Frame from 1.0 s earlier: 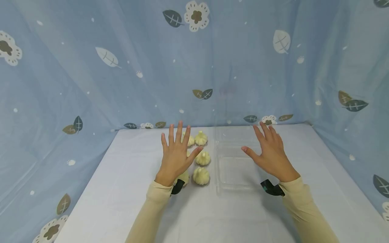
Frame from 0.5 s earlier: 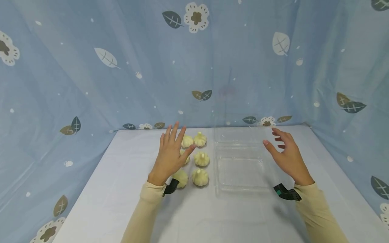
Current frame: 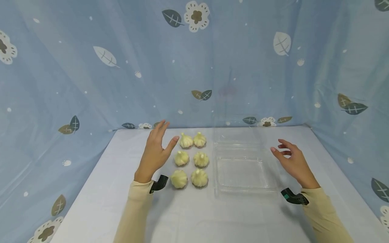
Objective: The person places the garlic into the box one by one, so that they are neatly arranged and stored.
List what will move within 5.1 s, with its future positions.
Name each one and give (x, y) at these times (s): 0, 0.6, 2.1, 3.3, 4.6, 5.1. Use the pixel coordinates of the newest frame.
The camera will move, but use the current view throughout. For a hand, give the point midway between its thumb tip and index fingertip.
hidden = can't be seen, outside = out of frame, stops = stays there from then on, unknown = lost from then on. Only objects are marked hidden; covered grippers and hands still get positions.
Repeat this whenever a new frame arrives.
garlic bulb: (179, 179) (179, 179) (179, 179) (180, 180) (186, 175) (202, 171)
left hand: (172, 130) (164, 140) (169, 172) (173, 178) (179, 170) (195, 165)
right hand: (275, 145) (271, 152) (269, 170) stops

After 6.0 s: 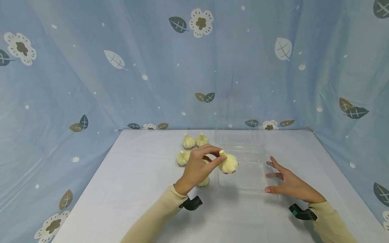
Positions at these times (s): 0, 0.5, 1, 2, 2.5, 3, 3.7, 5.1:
garlic bulb: (229, 163) (239, 166) (248, 169) (259, 176) (262, 179) (263, 182) stops
left hand: (224, 157) (237, 159) (246, 163) (260, 170) (263, 175) (265, 179) (265, 180) (224, 157)

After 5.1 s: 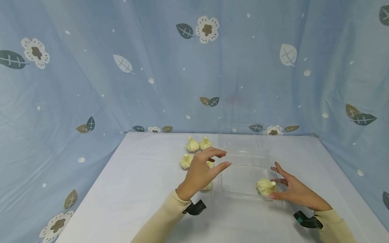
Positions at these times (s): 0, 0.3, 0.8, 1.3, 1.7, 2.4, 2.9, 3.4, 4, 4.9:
garlic bulb: (207, 186) (207, 186) (207, 186) (207, 186) (207, 186) (204, 181) (205, 181) (205, 181) (204, 180) (204, 175)
left hand: (229, 160) (211, 158) (197, 162) (199, 171) (201, 175) (204, 179) (204, 180) (203, 179) (202, 177) (201, 171)

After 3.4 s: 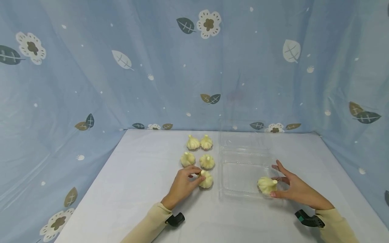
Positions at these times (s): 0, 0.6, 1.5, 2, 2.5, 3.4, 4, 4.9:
garlic bulb: (206, 180) (205, 178) (205, 174) (208, 170) (213, 169) (225, 166) (233, 167) (239, 172)
left hand: (204, 177) (202, 176) (202, 169) (205, 166) (210, 164) (222, 162) (230, 162) (238, 167)

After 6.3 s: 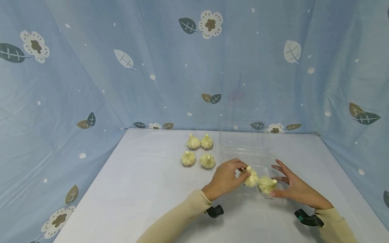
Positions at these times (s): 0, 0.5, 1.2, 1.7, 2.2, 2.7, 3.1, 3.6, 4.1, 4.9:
left hand: (250, 173) (251, 177) (253, 181) (253, 182) (253, 182) (252, 176) (245, 167) (225, 152) (204, 142) (185, 143)

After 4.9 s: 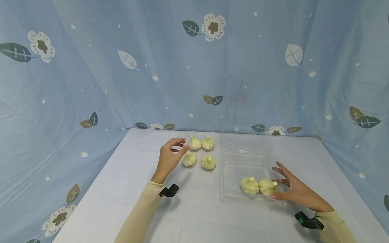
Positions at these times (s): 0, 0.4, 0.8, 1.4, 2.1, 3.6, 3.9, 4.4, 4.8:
garlic bulb: (190, 159) (190, 159) (190, 159) (190, 160) (191, 160) (196, 157) (202, 156) (211, 158) (218, 160)
left hand: (187, 143) (186, 148) (187, 154) (187, 156) (189, 155) (193, 151) (199, 151) (208, 152) (215, 154)

